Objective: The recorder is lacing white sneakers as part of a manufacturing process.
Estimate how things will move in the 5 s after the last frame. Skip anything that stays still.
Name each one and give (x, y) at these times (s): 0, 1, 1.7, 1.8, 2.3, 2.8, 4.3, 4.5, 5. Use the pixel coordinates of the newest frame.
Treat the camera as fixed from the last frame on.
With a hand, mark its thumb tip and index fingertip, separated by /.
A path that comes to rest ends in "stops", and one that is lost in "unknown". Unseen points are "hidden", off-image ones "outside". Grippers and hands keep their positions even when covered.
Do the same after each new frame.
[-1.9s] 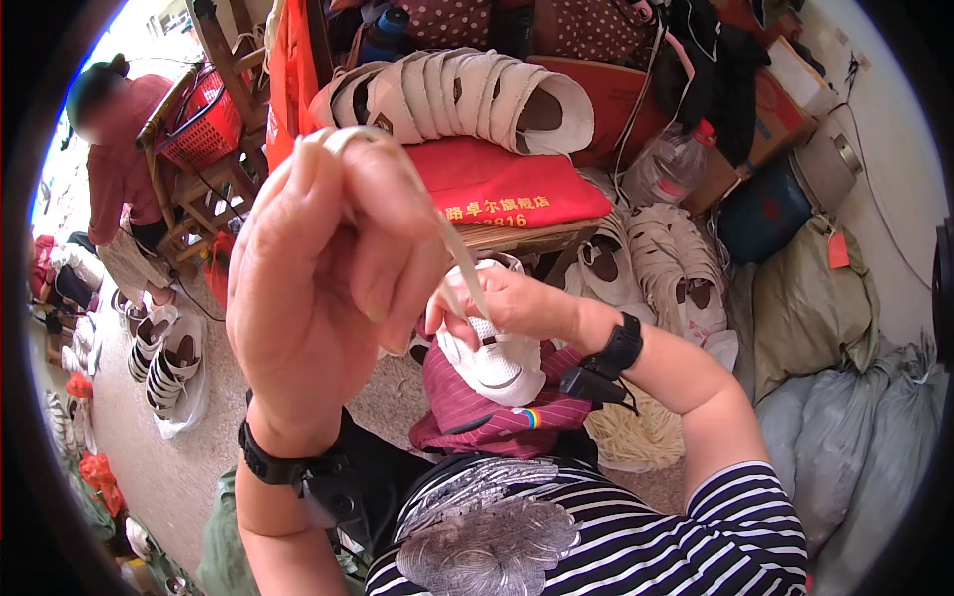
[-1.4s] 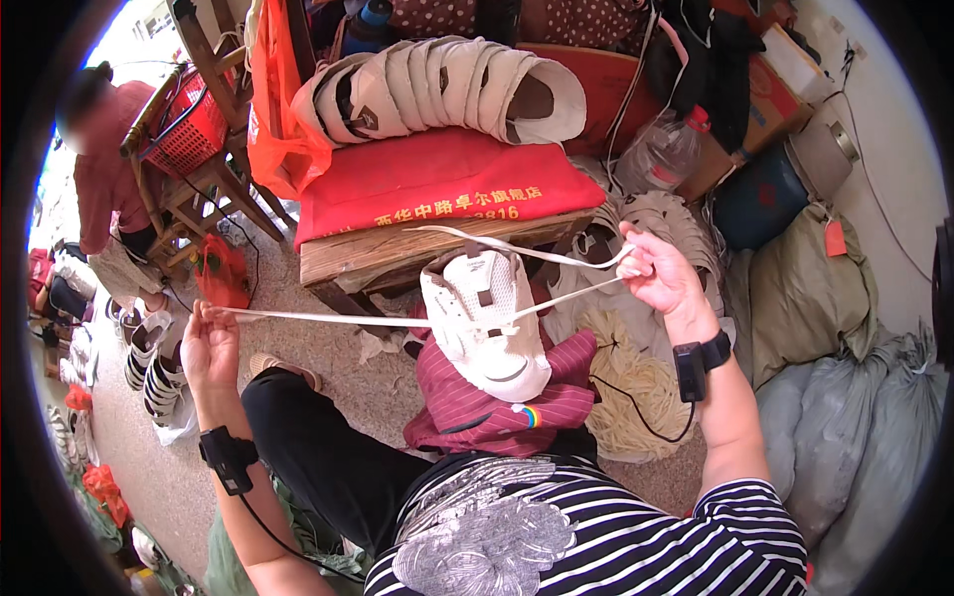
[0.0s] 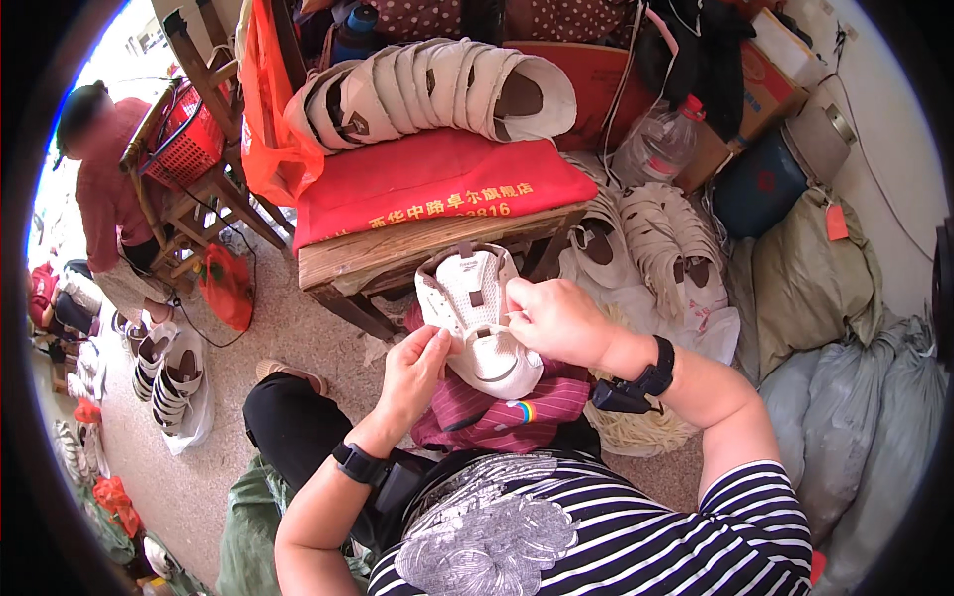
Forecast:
white sneaker upper: (479, 320) (486, 332) (484, 327) (483, 323) (472, 347) (500, 335) (480, 329) stops
white shoelace: (480, 331) (483, 327) (479, 324) (481, 318) (461, 336) (546, 219) (473, 311) stops
left hand: (444, 331)/(457, 349) (445, 326)/(453, 299) (459, 324)/(441, 325) (462, 320)/(451, 323) (451, 219)/(449, 223) (477, 249)/(474, 334) (433, 236)/(457, 288) (433, 239)/(457, 289) (434, 246)/(458, 295)
right hand: (513, 316)/(516, 306) (516, 308)/(499, 293) (491, 307)/(500, 304) (485, 303)/(494, 301) (454, 257)/(463, 287) outside (509, 318)/(524, 318) (522, 308)/(529, 303) (502, 328)/(507, 311)

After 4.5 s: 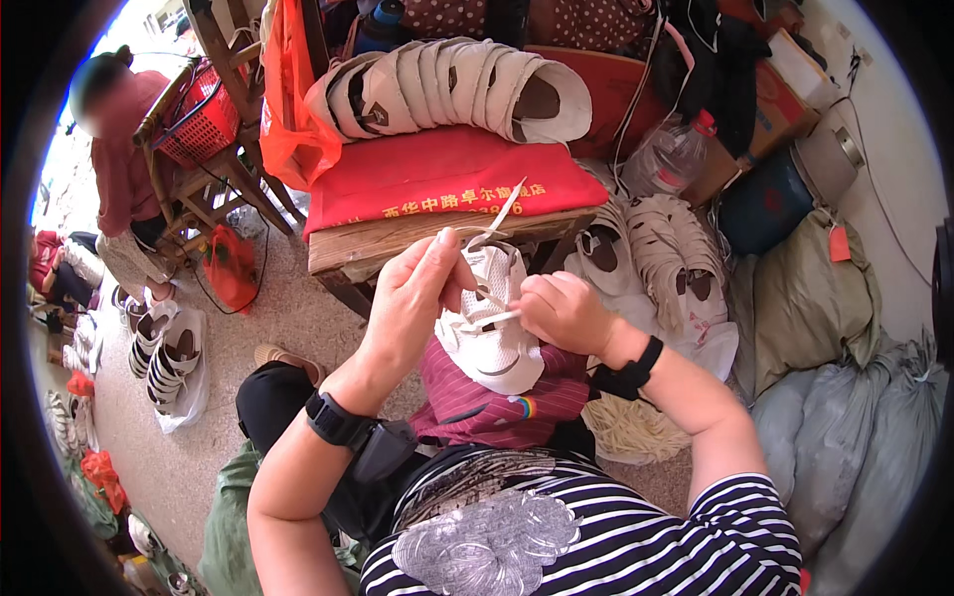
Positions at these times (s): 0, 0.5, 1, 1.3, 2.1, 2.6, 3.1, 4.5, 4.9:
white shoelace: (483, 311) (477, 313) (475, 314) (472, 314) (465, 300) (466, 300) (471, 310) (442, 267) (444, 281)
left hand: (446, 231)/(466, 282) (446, 238)/(466, 288) (448, 247)/(470, 295) (436, 245)/(459, 291) (469, 338)/(464, 332) (468, 337)/(459, 330) (430, 293)/(444, 318) (446, 281)/(451, 303) (459, 335)/(458, 322)
right hand: (526, 306)/(533, 301) (505, 325)/(511, 308) (498, 337)/(497, 327) (503, 320)/(502, 302) (505, 310)/(511, 301) (507, 316)/(509, 299) (528, 300)/(534, 288) (461, 298)/(464, 305) (478, 300)/(478, 297)

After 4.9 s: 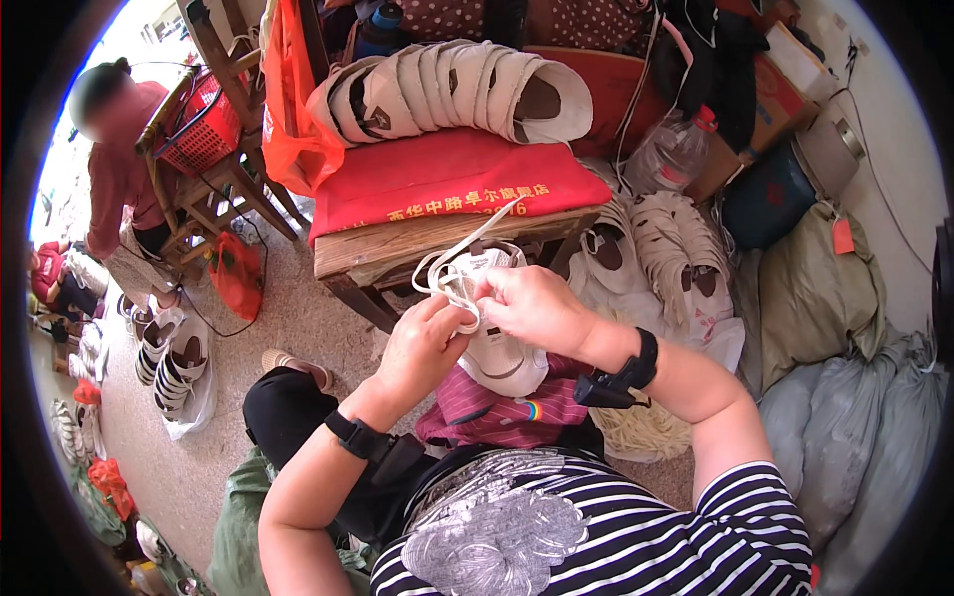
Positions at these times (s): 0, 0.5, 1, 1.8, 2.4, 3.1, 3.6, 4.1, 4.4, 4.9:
white sneaker upper: (496, 337) (501, 356) (496, 326) (488, 321) (488, 329) (491, 319) stops
white shoelace: (452, 283) (447, 292) (459, 308) (450, 285) (403, 264) (486, 308) (482, 307) (483, 314) (487, 312) (483, 318)
left hand: (467, 337)/(467, 324) (462, 350)/(464, 333) (458, 335)/(460, 322) (321, 207)/(361, 288) (228, 206)/(281, 217) (203, 312)/(203, 293) (417, 301)/(423, 294) (448, 318)/(447, 316) (457, 319)/(455, 302) (450, 319)/(444, 306)
right hand: (486, 301)/(486, 299) (474, 310)/(464, 295) (526, 320)/(519, 299) (513, 310)/(517, 302) (438, 287)/(429, 296) (730, 293)/(725, 287) (522, 293)/(523, 294) (517, 306)/(512, 286) (525, 304)/(509, 289) (522, 304)/(524, 291)

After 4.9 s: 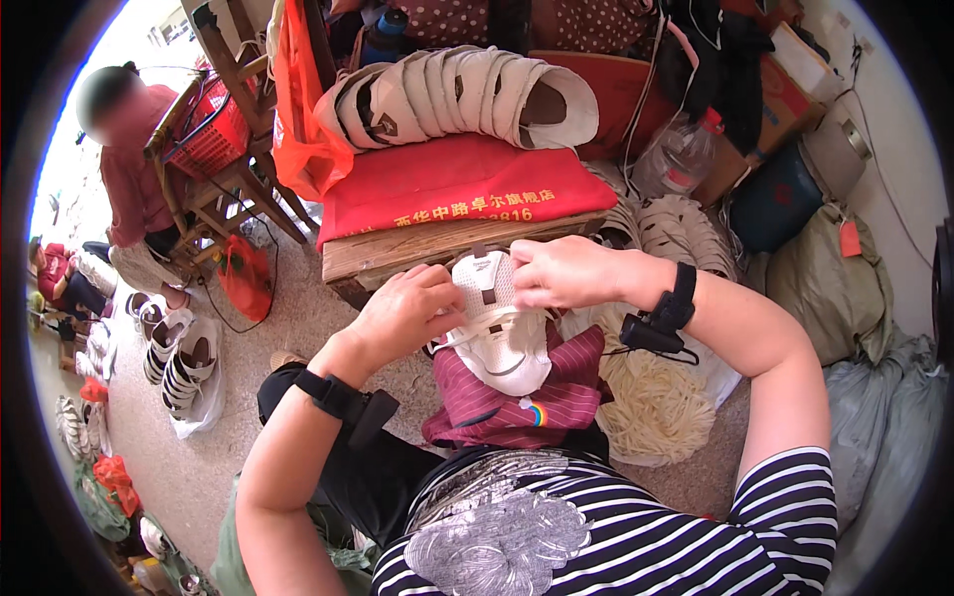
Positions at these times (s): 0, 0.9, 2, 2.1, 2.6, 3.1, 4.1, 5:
white sneaker upper: (495, 323) (491, 329) (491, 331) (494, 328) (490, 329) (487, 336) (490, 312) (507, 340)
white shoelace: (489, 322) (459, 328) (466, 330) (469, 331) (467, 330) (462, 330) (478, 324) (436, 267)
left hand: (456, 323)/(451, 309) (409, 297)/(427, 307) (428, 320)/(441, 331) (427, 323)/(438, 330) (434, 334)/(440, 325) (437, 332)/(444, 326) (450, 339)/(442, 334) (465, 318)/(460, 311)
right hand: (528, 308)/(530, 295) (510, 297)/(506, 284) (502, 299)/(490, 279) (509, 293)/(496, 276) (503, 293)/(490, 271) (481, 299)/(470, 278) (402, 449)/(379, 444) (356, 190)/(355, 184)

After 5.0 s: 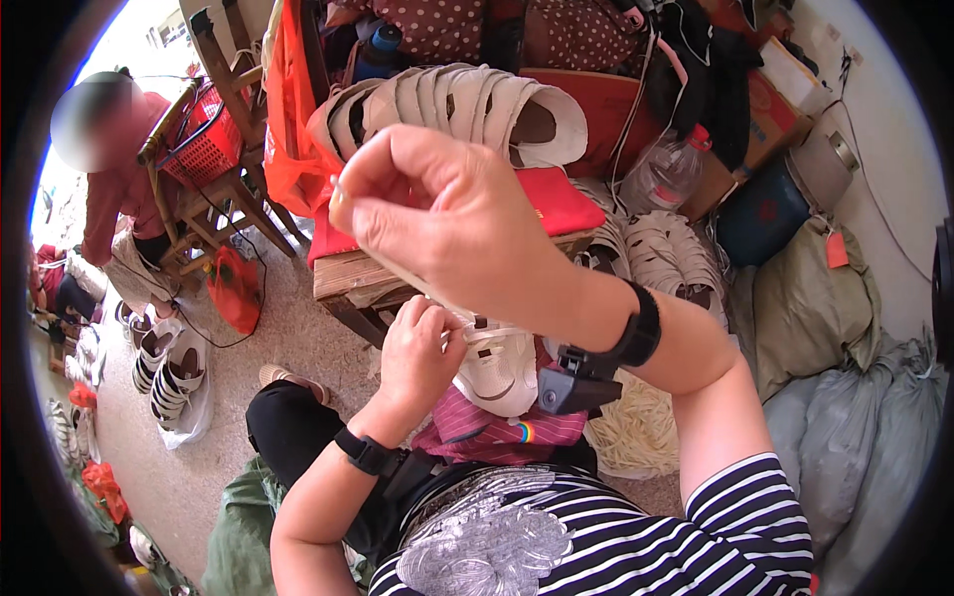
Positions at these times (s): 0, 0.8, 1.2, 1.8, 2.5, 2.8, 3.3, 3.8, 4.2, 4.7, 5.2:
white sneaker upper: (495, 358) (496, 389) (488, 307) (494, 352) (490, 342) stops
white shoelace: (425, 288) (458, 384) (472, 421) (489, 335) (501, 308) (492, 324) (459, 320) (502, 309) (515, 304) (481, 332) (481, 329)
left hand: (453, 336)/(448, 330) (453, 325)/(448, 321) (464, 331)/(458, 324) (473, 322)/(470, 316) (465, 331)/(456, 322) (455, 328)/(448, 323) (345, 301)/(341, 293) (445, 362)/(442, 356) (451, 346)/(445, 337) (452, 333)/(443, 309) (425, 317)/(430, 309)
right hand: (349, 215)/(348, 208) (318, 290)/(309, 286) (438, 373)/(442, 363) (501, 326)/(501, 301) (566, 263)/(572, 267) (595, 247)/(598, 241) (517, 299)/(520, 292) (637, 228)/(640, 218) (686, 220)/(692, 213) (513, 341)/(522, 327) (509, 325)/(529, 329)

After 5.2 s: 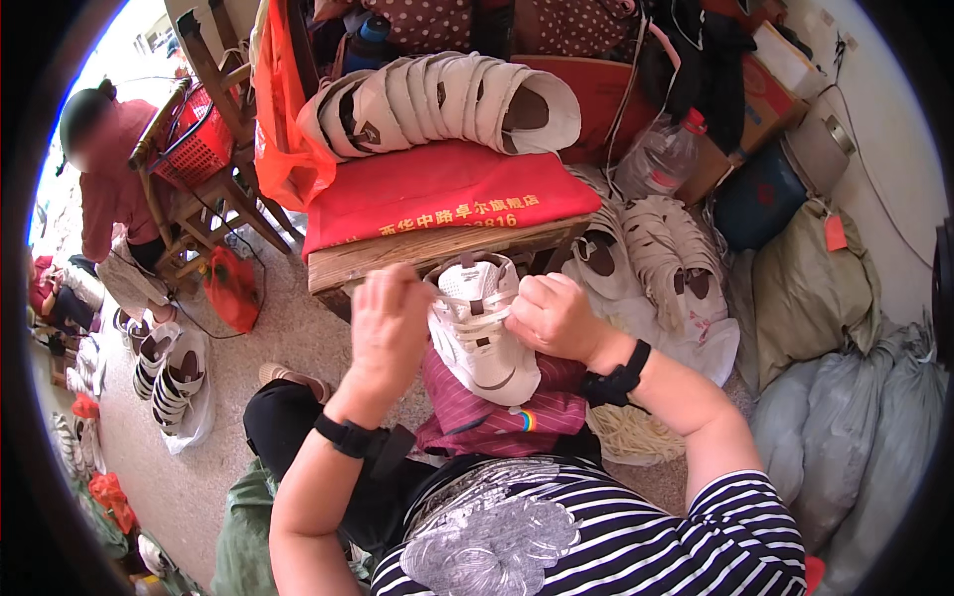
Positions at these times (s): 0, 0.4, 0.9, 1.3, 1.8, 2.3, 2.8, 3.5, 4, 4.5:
left hand: (423, 307)/(428, 299) (460, 334)/(455, 324) (470, 349)/(463, 347) (454, 325)/(436, 325) (456, 319)/(449, 310) (468, 324)/(455, 322) (358, 292)/(366, 305) (277, 317)/(280, 302) (431, 314)/(441, 319) (443, 313)/(445, 325)
right hand: (508, 313)/(529, 316) (506, 307)/(503, 282) (498, 318)/(491, 299) (497, 301)/(494, 291) (506, 305)/(512, 296) (495, 315)/(497, 304) (545, 299)/(545, 298) (637, 270)/(629, 265) (512, 302)/(513, 310) (500, 305)/(513, 302)

